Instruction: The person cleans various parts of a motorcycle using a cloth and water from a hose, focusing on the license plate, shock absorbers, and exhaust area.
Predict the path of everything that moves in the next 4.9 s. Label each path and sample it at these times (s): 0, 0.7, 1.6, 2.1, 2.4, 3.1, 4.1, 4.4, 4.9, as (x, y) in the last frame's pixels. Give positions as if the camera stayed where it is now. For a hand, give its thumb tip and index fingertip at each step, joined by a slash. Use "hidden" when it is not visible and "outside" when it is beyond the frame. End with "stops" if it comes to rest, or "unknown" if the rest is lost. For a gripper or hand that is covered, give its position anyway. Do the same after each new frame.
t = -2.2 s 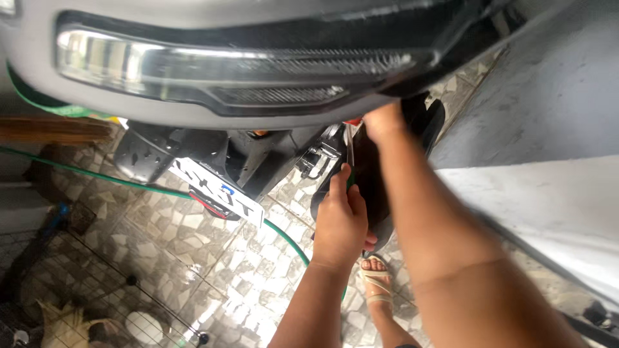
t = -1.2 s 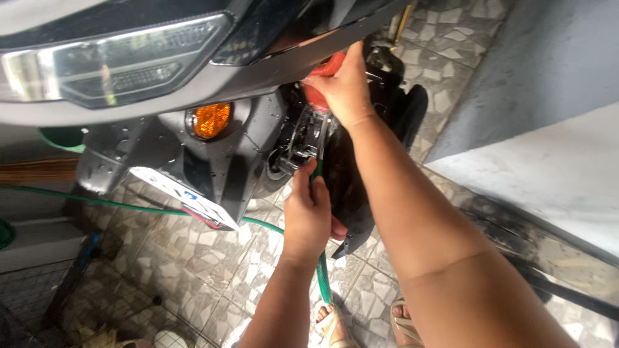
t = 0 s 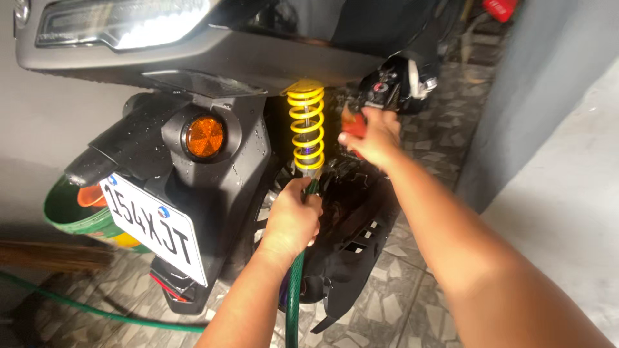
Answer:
green garden hose: (300, 246) (317, 261) (332, 259) (336, 253) (334, 253) (336, 262) (343, 240) (346, 249) (341, 246)
red-orange cleaning cloth: (353, 128) (322, 163) (327, 155) (316, 135) (320, 129) (324, 118) (343, 95) (350, 96) (360, 99)
left hand: (317, 198)/(313, 180) (327, 198)/(318, 183) (324, 192)/(311, 178) (320, 185)/(304, 170) (308, 179)/(291, 167) (304, 180)/(284, 172) (348, 191)/(329, 149) (344, 189)/(319, 156) (341, 188)/(320, 159)
right hand: (343, 149)/(361, 128) (321, 173)/(320, 148) (335, 121)/(315, 130) (296, 128)/(311, 104) (310, 114)/(306, 103) (289, 143)/(289, 130) (360, 72)/(348, 66) (357, 75)/(348, 58) (380, 92)/(364, 70)

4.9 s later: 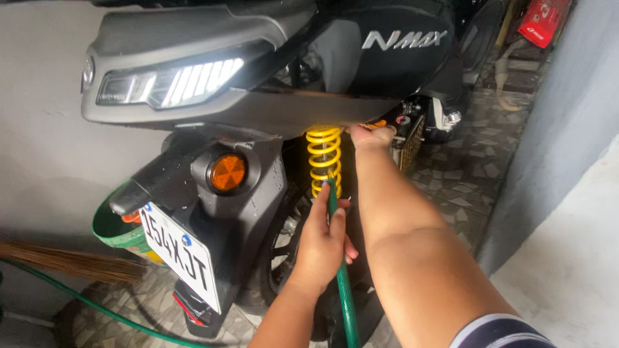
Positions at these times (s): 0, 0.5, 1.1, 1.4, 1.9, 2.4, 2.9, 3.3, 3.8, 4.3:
green garden hose: (341, 266) (330, 255) (334, 255) (332, 261) (331, 253) stops
red-orange cleaning cloth: (372, 126) (366, 139) (358, 155) (354, 152) (349, 148) (358, 148) (348, 162) (368, 142) (352, 147) hidden
left hand: (341, 213)/(325, 186) (333, 211)/(320, 186) (340, 211)/(329, 184) (344, 216)/(337, 190) (343, 212)/(336, 186) (343, 214)/(338, 187) (340, 216)/(332, 189) (344, 212)/(337, 186) (334, 208)/(324, 184) (335, 208)/(322, 185)
right hand: (391, 119)/(376, 99) (365, 120)/(356, 102) (355, 139)/(357, 143) (338, 175)/(342, 173) (335, 160)/(348, 149) (344, 165)/(351, 151) (353, 172)/(349, 166) (365, 162)/(368, 143) (352, 169)/(346, 154) (322, 167)/(312, 160)

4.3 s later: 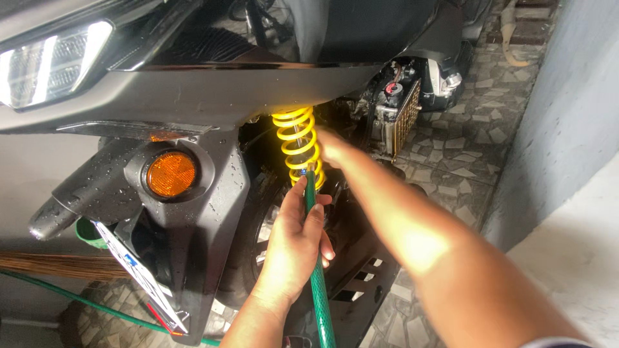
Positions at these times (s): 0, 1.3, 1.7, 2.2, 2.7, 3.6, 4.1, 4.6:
green garden hose: (316, 266) (319, 270) (329, 267) (315, 271) (312, 268) outside outside outside
red-orange cleaning cloth: hidden hidden (361, 213) (374, 183) (373, 174) (313, 241) (289, 274) (296, 250)
left hand: (318, 209)/(303, 178) (317, 206)/(302, 175) (326, 209)/(312, 175) (349, 218)/(353, 186) (347, 217)/(349, 186) (236, 280)/(255, 240) (141, 341)/(180, 290) outside
right hand: (310, 147)/(298, 140) (318, 177)/(312, 162) (344, 197)/(337, 189) (373, 193)/(375, 186) (383, 161)/(378, 161) (304, 236)/(305, 212) (261, 272)/(281, 272) (286, 237)/(302, 222)

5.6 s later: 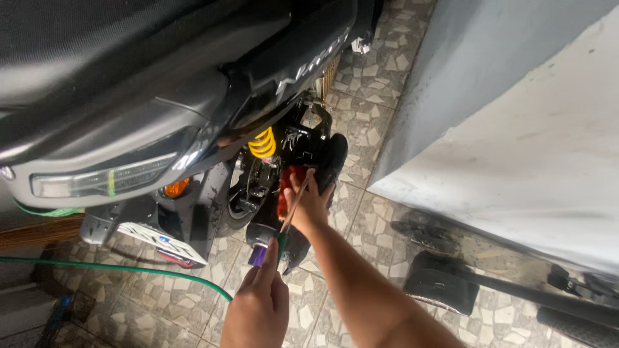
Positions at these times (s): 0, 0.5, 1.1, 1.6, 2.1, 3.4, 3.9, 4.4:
green garden hose: (280, 247) (283, 218) (283, 189) (297, 194) (290, 187) (285, 179) (290, 174) (295, 169)
red-orange cleaning cloth: (289, 189) (314, 179) (298, 195) hidden hidden (308, 147) hidden hidden
left hand: (276, 279)/(272, 240) (280, 245)/(275, 208) (279, 208)/(274, 178) (295, 209)/(289, 183) (285, 206)/(281, 179) (286, 189)/(278, 168) (299, 187)/(292, 178) (297, 179)/(294, 182)
right hand: (284, 208)/(290, 185) (313, 179)/(315, 171) (290, 183)/(288, 181) (303, 143)/(304, 153) (306, 123)/(301, 124) (303, 119)/(303, 116) (312, 80)/(312, 74) (311, 104)/(309, 98)

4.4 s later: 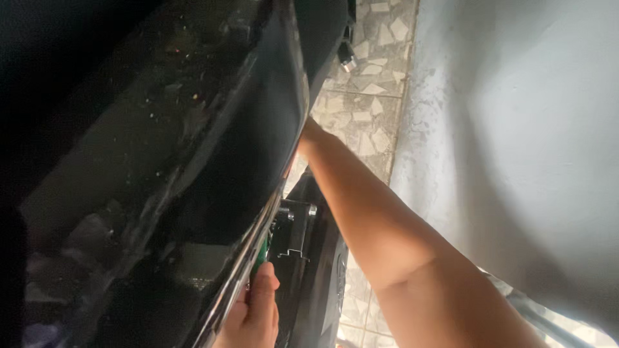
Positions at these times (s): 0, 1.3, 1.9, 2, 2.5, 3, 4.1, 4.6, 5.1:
green garden hose: (262, 253) (221, 346) outside outside outside (241, 340) (254, 347) outside (196, 317)
red-orange cleaning cloth: hidden (303, 230) outside outside (267, 306) hidden hidden outside (195, 328)
left hand: (268, 273)/(267, 273) outside/(211, 336) outside outside outside outside/(233, 329) outside/(246, 341) outside outside
right hand: (268, 117)/(264, 106) (297, 221)/(295, 202) (358, 333)/(346, 323) (346, 335)/(340, 327) (270, 305)/(272, 291) (254, 256)/(244, 243) (258, 330)/(258, 323) outside (170, 306)/(190, 311)

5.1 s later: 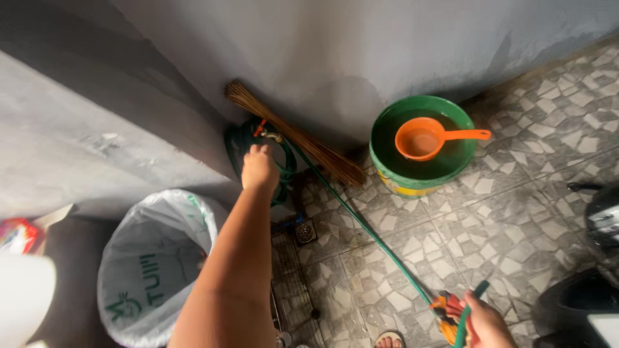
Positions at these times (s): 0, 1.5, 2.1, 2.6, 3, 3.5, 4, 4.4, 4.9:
green garden hose: (465, 314) outside (407, 340) outside outside outside outside (426, 333) (435, 329)
red-orange cleaning cloth: (449, 314) outside (396, 332) (402, 342) (412, 347) outside hidden hidden hidden
red faucet handle: (259, 129) (259, 129) (240, 133) (261, 136) hidden hidden hidden hidden hidden
left hand: (266, 161)/(270, 147) (321, 176)/(318, 169) (254, 131)/(240, 134) (295, 173)/(283, 152) outside/(403, 346) outside outside outside outside
right hand: (465, 289)/(452, 301) (443, 334)/(429, 344) (403, 303)/(397, 314) (407, 310)/(400, 324) (423, 335)/(415, 330) outside (556, 336)/(610, 341) (561, 334)/(579, 328) outside/(593, 341)

